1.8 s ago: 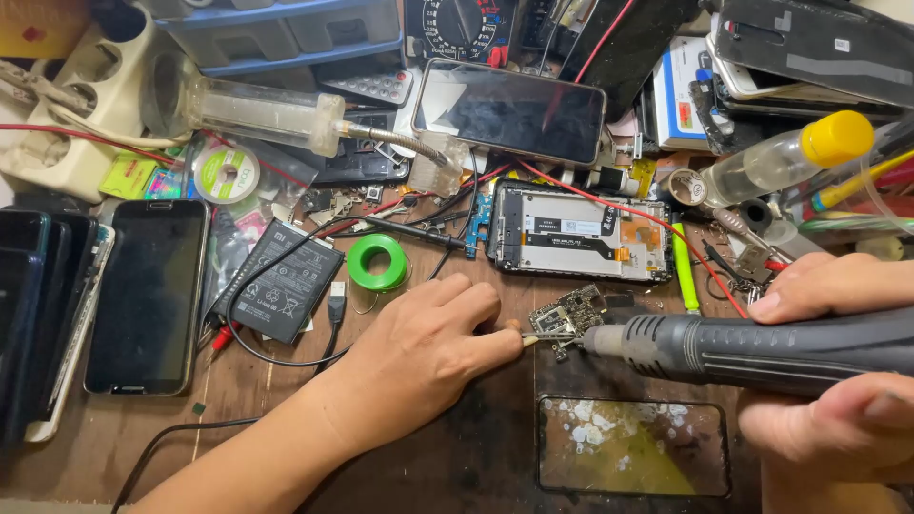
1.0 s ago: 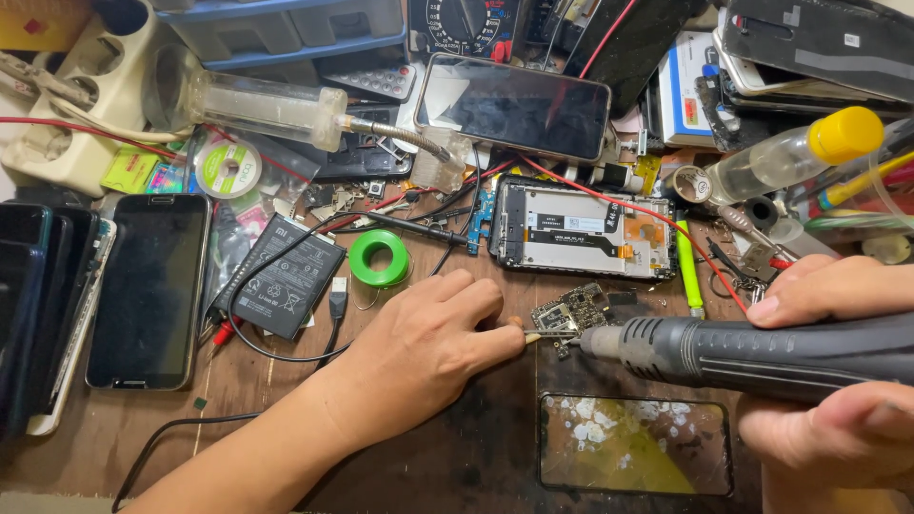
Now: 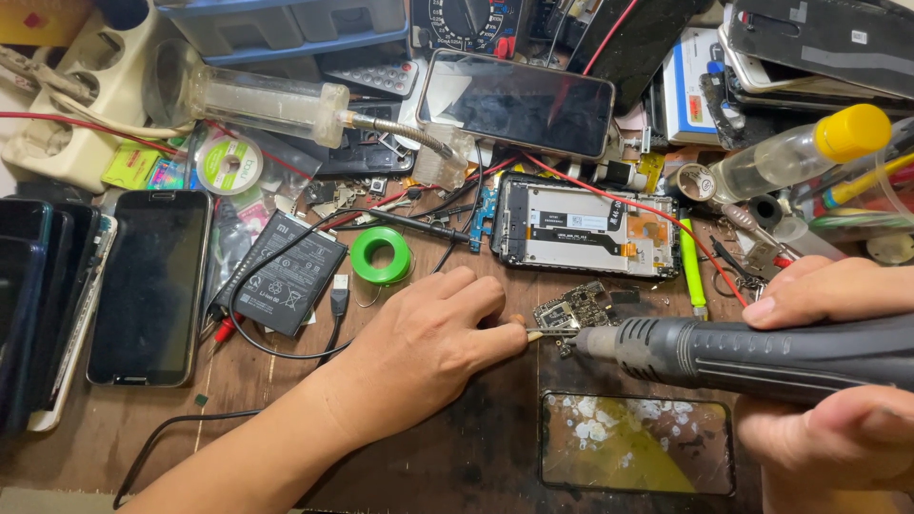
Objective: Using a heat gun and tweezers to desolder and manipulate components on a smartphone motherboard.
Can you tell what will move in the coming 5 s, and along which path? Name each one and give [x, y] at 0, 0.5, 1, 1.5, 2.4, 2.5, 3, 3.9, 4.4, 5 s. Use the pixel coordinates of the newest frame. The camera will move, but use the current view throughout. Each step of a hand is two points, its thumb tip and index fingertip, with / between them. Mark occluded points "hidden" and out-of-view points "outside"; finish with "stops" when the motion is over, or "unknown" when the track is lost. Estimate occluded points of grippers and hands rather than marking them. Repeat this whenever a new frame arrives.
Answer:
black and grey heat gun: [745, 357] [744, 354] [746, 349] [753, 340] [749, 325] [748, 325] [743, 317] [753, 341] stops
left hand: [489, 319]/[490, 342] [489, 319]/[489, 345] [490, 317]/[489, 344] [487, 318]/[490, 342] [485, 318]/[491, 343] [490, 317]/[489, 344] [489, 320]/[489, 344] [486, 320]/[489, 344] [491, 319]/[492, 340] [507, 317]/[507, 334]
right hand: [880, 419]/[840, 363] [886, 420]/[827, 338] [899, 404]/[791, 330] [910, 377]/[805, 321] [888, 345]/[788, 304] [888, 343]/[786, 302] [870, 341]/[821, 320] [907, 372]/[796, 314] [895, 388]/[806, 330] [911, 397]/[804, 329]

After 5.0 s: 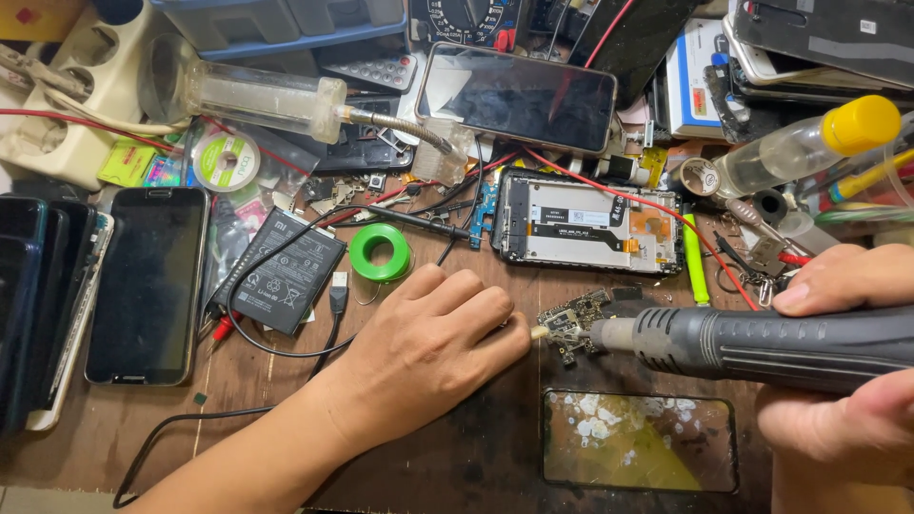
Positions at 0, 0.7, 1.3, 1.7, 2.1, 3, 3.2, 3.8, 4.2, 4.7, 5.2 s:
black and grey heat gun: [757, 344] [779, 345] [787, 348] [805, 347] [812, 348] [804, 358] [787, 352] [784, 353] [777, 349] stops
metal tweezers: [531, 328] [513, 288] [526, 256] [512, 335] [533, 312] [575, 262] [580, 276] [580, 274] [550, 271] [530, 262] [546, 317]
left hand: [507, 315]/[507, 332] [482, 291]/[491, 290] [438, 318]/[546, 278] [507, 303]/[540, 259] [497, 336]/[541, 241] [591, 268]/[602, 264] [596, 285]/[590, 285] [602, 283]/[585, 286] [568, 275]/[550, 285] [564, 277]/[544, 279] [555, 332]/[547, 333]
right hand: outside/[810, 326] outside/[854, 319] [910, 395]/[882, 345] [907, 355]/[782, 310] [889, 333]/[774, 319] outside/[845, 303] outside/[889, 283] outside outside/[886, 351] outside/[895, 362] [913, 412]/[913, 354]

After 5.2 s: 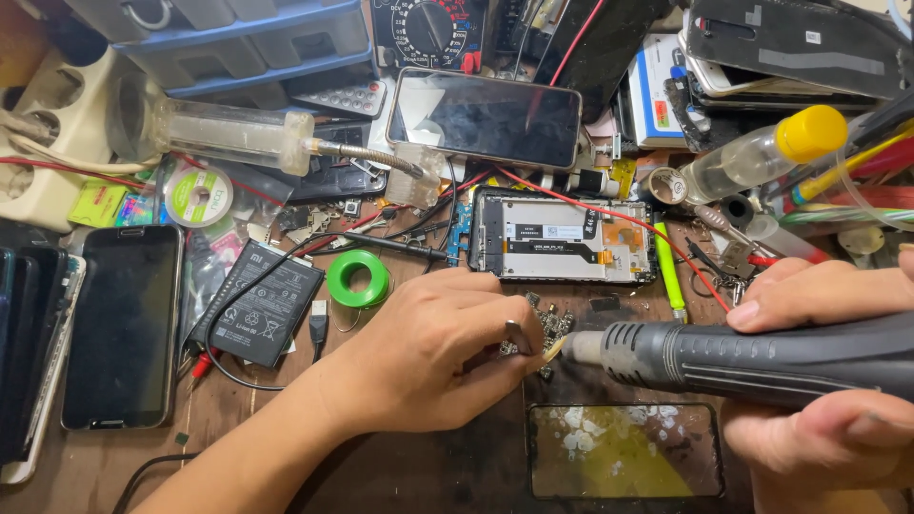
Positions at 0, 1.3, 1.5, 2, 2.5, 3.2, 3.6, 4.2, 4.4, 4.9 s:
black and grey heat gun: [737, 361] [754, 340] [760, 338] [764, 340] [768, 338] [767, 338] stops
metal tweezers: [520, 338] [435, 287] [437, 328] [461, 356] [508, 327] hidden hidden hidden hidden hidden
left hand: [530, 353]/[522, 354] [463, 288]/[471, 284] [454, 342]/[437, 328] [446, 357]/[405, 385] [492, 333]/[487, 332] [520, 317]/[525, 312] [519, 322]/[524, 319] [513, 319]/[520, 317] [510, 320]/[518, 315] [509, 319]/[508, 321]
right hand: [868, 421]/[866, 363] [897, 377]/[847, 335] [868, 382]/[821, 342] [882, 368]/[801, 292] [890, 358]/[863, 262] [884, 369]/[818, 293] [880, 364]/[834, 273] [886, 382]/[811, 301] [895, 376]/[878, 242] [900, 372]/[891, 240]

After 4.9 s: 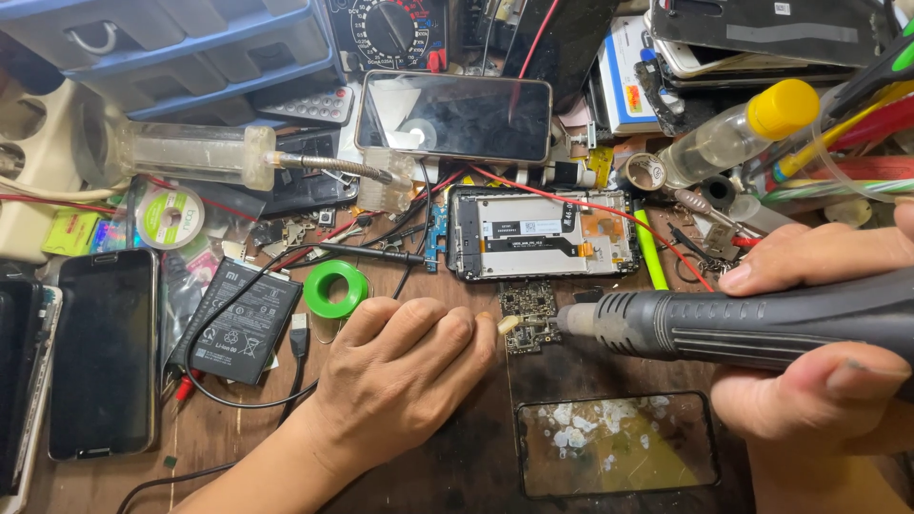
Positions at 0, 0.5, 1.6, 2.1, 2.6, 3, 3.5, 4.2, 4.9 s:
left hand: [477, 325]/[479, 326] [485, 325]/[481, 331] [471, 324]/[470, 330] [473, 321]/[461, 338] [469, 321]/[461, 335] [469, 321]/[461, 335] [468, 321]/[459, 335] [462, 322]/[463, 331] [458, 324]/[466, 329]
right hand: [864, 360]/[857, 219] [864, 360]/[862, 218] [845, 355]/[865, 206] [833, 364]/[807, 331] [840, 366]/[818, 331] [844, 367]/[799, 310] [832, 363]/[802, 320] [836, 370]/[814, 336] [831, 364]/[792, 328]

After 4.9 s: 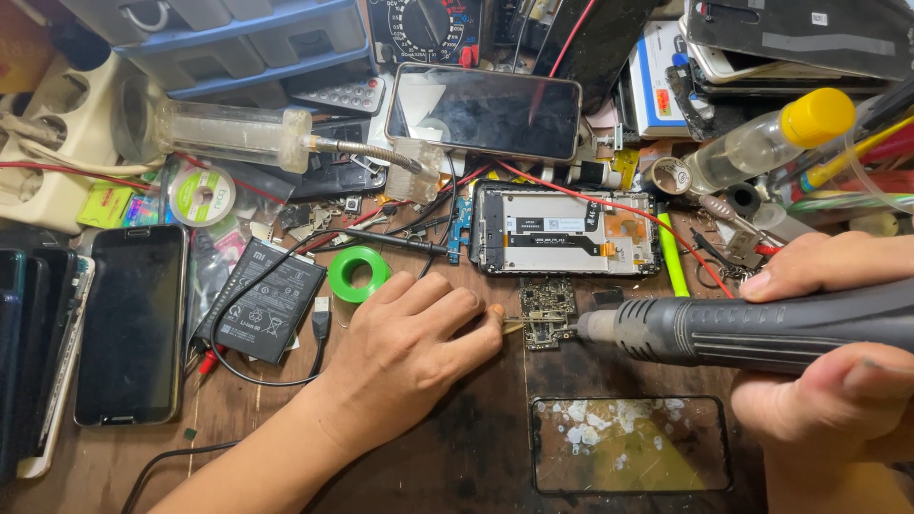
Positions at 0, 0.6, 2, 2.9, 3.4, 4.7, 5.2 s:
right hand: [865, 365]/[823, 331] [861, 373]/[821, 329] [861, 379]/[845, 343] [866, 379]/[839, 340] [856, 376]/[844, 341] [874, 383]/[827, 319] [863, 385]/[837, 340]

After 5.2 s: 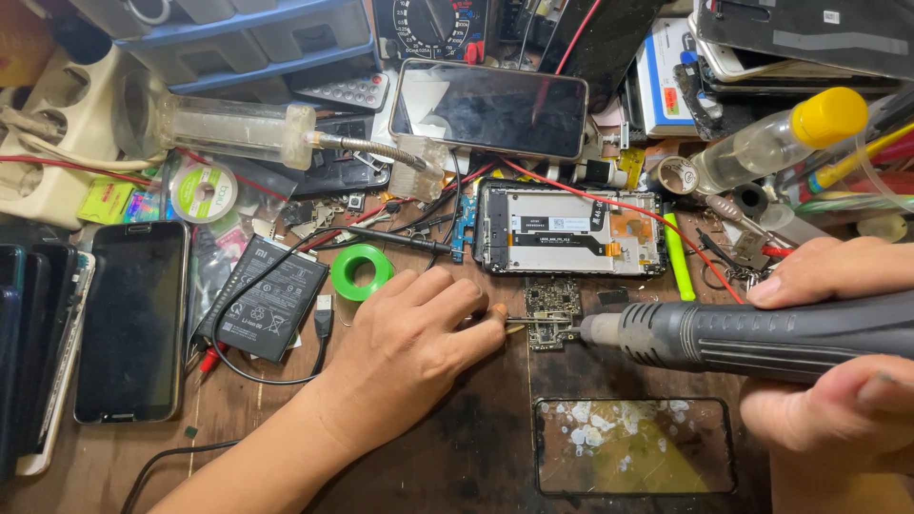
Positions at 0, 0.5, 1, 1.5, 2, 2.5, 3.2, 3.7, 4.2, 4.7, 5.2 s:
black and grey heat gun: [751, 338] [743, 343] [743, 343] [749, 340] [741, 342] [733, 350] [747, 342] [759, 336] [767, 339] stops
metal tweezers: [510, 320] [508, 321] [507, 322] [508, 322] [508, 322] [507, 321] [509, 324] [503, 313] [500, 271] [476, 249] [464, 351]
left hand: [484, 311]/[488, 321] [483, 313]/[484, 325] [477, 313]/[480, 332] [477, 315]/[480, 333] [472, 311]/[474, 332] [475, 312]/[473, 335] [485, 313]/[470, 338] [476, 301]/[472, 318] [409, 306]/[481, 278] [468, 300]/[497, 268] [512, 342]/[534, 329]
right hand: [878, 390]/[851, 344] [863, 392]/[842, 351] [867, 382]/[837, 336] [894, 379]/[793, 319] [875, 395]/[844, 349] [851, 393]/[826, 353] [904, 384]/[804, 331] outside/[813, 311] [883, 383]/[878, 357] [891, 375]/[873, 337] [895, 369]/outside

